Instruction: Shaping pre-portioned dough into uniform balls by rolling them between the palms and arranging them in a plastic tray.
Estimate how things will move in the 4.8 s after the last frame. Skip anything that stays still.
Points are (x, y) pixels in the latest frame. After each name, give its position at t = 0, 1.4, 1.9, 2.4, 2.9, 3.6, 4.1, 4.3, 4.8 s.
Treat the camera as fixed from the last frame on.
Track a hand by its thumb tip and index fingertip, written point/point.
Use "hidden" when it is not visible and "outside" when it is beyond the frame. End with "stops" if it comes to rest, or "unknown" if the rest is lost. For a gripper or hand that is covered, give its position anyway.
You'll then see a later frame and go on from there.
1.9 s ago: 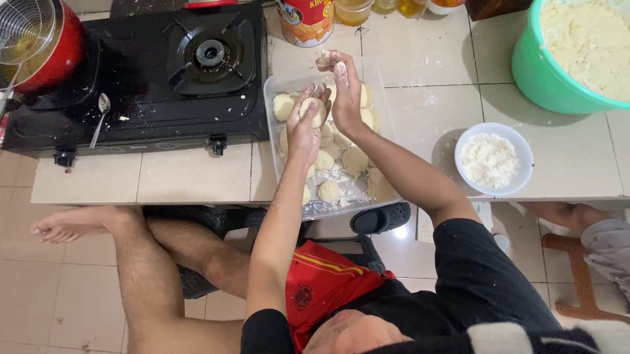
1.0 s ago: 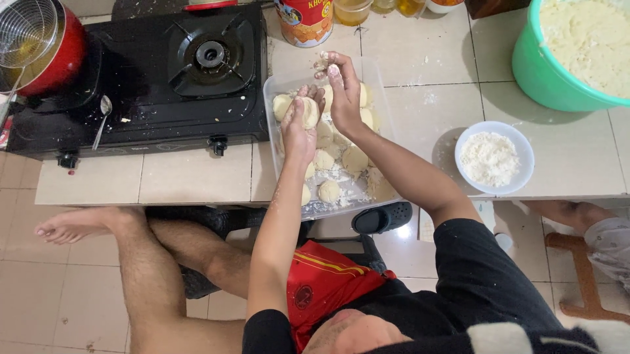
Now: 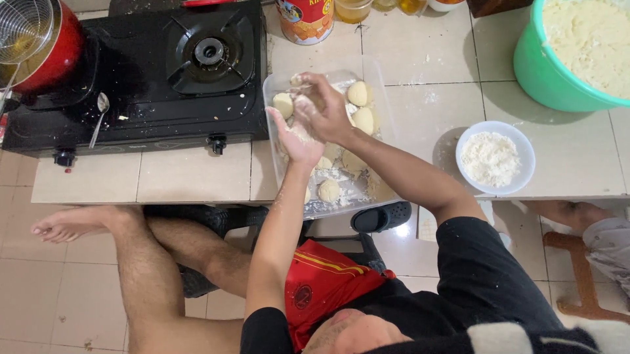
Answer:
pale dough ball: hidden (292, 122) (315, 117) (311, 112) (311, 116) (307, 119) (305, 98) (310, 107) (311, 133)
left hand: (268, 109)/(297, 86) (263, 100)/(284, 88) (285, 102)/(325, 90) (305, 96)/(302, 84) (306, 98)/(281, 83) (303, 99)/(305, 99) (256, 113)/(282, 84) (249, 118)/(268, 89) (258, 112)/(289, 96)
right hand: (294, 103)/(296, 77) (308, 104)/(296, 82) (319, 82)/(315, 55) (339, 64)/(328, 48) (324, 68)/(319, 53) (321, 72)/(315, 60) (307, 92)/(299, 72) (297, 101)/(303, 77) (311, 106)/(296, 88)

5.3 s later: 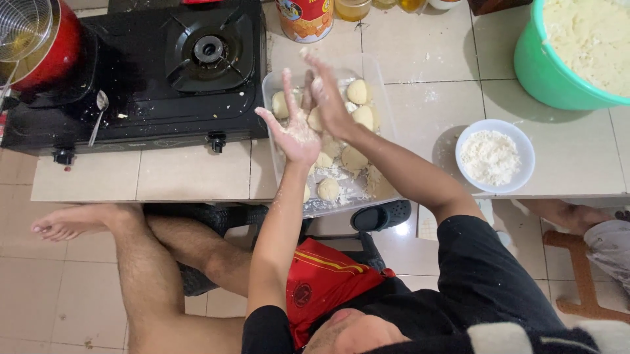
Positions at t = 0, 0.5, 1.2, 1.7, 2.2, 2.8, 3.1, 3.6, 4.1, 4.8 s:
pale dough ball: (316, 119) (306, 129) (314, 118) (319, 109) (312, 119) (307, 104) (305, 96) (300, 129) (303, 131) (323, 111)
left hand: (256, 109)/(287, 73) (248, 113)/(270, 78) (265, 105)/(309, 83) (294, 97)/(319, 84) (280, 102)/(316, 87) (255, 110)/(286, 81) (252, 111)/(272, 85) (256, 107)/(290, 87) (259, 109)/(288, 89) (282, 105)/(318, 80)
right hand: (317, 84)/(305, 55) (310, 107)/(282, 75) (315, 101)/(295, 64) (348, 86)/(334, 41) (344, 108)/(325, 49) (298, 109)/(304, 59) (294, 90)/(303, 51) (308, 101)/(301, 64) (307, 115)/(302, 66) (332, 69)/(334, 43)

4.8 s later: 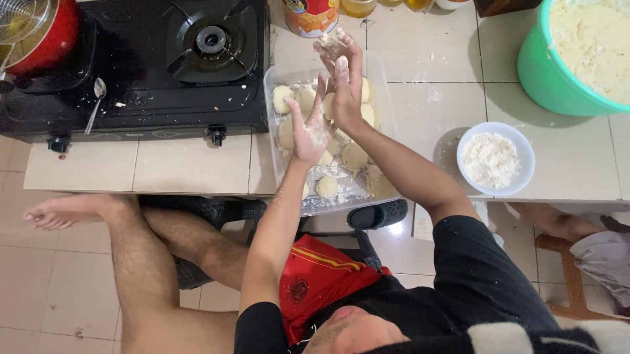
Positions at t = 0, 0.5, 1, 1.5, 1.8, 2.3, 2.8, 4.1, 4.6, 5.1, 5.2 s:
pale dough ball: (329, 106) (320, 115) (312, 123) (308, 123) (308, 121) (308, 116) (307, 114) (315, 115) stops
left hand: (287, 98)/(324, 74) (287, 101)/(319, 72) (271, 100)/(305, 95) (268, 108)/(301, 95) (278, 100)/(307, 93) (266, 107)/(301, 91) (262, 107)/(293, 87) (292, 95)/(316, 85) (305, 95)/(317, 84) (310, 94)/(291, 76) (312, 96)/(285, 76)
right hand: (340, 63)/(342, 37) (329, 68)/(319, 46) (323, 79)/(309, 58) (348, 131)/(326, 70) (336, 117)/(317, 61) (325, 114)/(316, 67) (338, 105)/(321, 49) (337, 89)/(325, 56) (334, 75)/(330, 53) (329, 70)/(332, 47) (328, 71)/(331, 48)

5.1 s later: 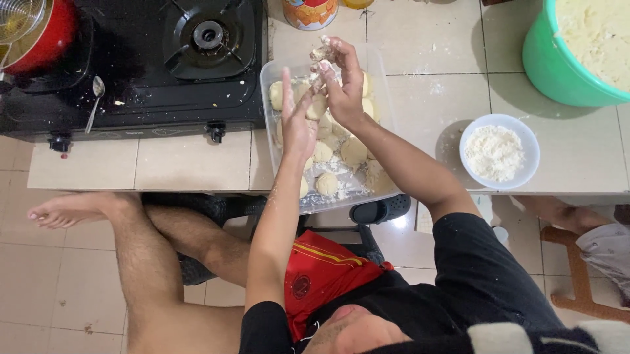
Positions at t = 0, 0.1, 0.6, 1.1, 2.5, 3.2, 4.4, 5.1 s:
pale dough ball: (315, 106) (315, 106) (303, 107) (303, 93) (293, 118) (325, 119) (319, 96) (305, 96)
left hand: (308, 89)/(289, 71) (310, 92)/(283, 71) (292, 86)/(303, 79) (254, 99)/(287, 75) (245, 109)/(274, 81) (313, 91)/(330, 86) (280, 96)/(284, 76) (251, 99)/(277, 74)
right hand: (327, 65)/(329, 41) (326, 65)/(329, 42) (323, 61)/(327, 40) (303, 84)/(296, 65) (302, 119)/(282, 73) (339, 63)/(329, 44) (318, 54)/(319, 49) (300, 87)/(293, 73)

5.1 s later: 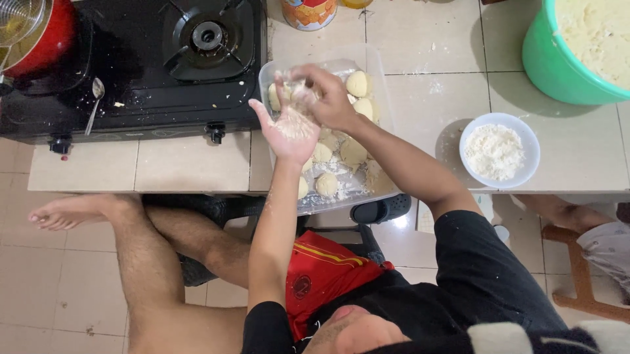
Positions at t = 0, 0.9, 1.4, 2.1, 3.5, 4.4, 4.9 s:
pale dough ball: (303, 96) (352, 100) (364, 119) (373, 121) (352, 181) (361, 181) (361, 181)
left hand: (250, 100)/(275, 75) (283, 134)/(292, 124) (284, 133)/(289, 123) (286, 133)/(288, 124) (290, 138)/(292, 128) (296, 133)/(297, 123) (301, 134)/(301, 122)
right hand: (298, 88)/(291, 74) (356, 78)/(343, 89) (365, 101)/(358, 98) (379, 91)/(365, 111) (362, 185)/(343, 166) (389, 179)/(374, 174) (389, 177)/(377, 177)

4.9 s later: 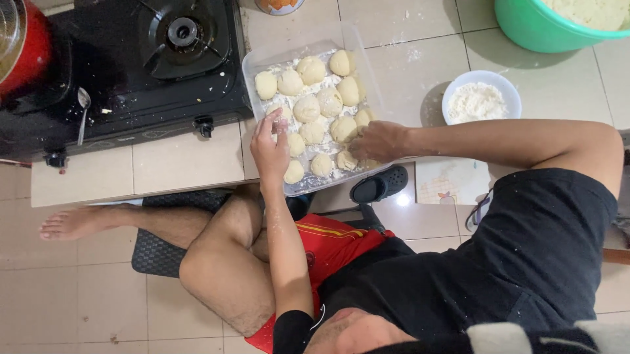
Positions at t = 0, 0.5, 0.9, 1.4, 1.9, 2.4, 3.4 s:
pale dough ball: hidden (368, 159) (371, 159) (374, 155) (335, 143) (310, 138) (316, 132)
left hand: (282, 120)/(281, 109) (280, 120)/(280, 109) (284, 120)/(283, 109) (286, 121)/(284, 111) (287, 117)/(323, 99) (291, 114)/(307, 122) (298, 113)/(310, 116)
right hand: (375, 154)/(363, 155) (372, 153)/(369, 151) (376, 152)/(373, 152) (377, 148)/(369, 144) (345, 153)/(324, 138) (345, 125)/(329, 110) (374, 149)/(383, 144)

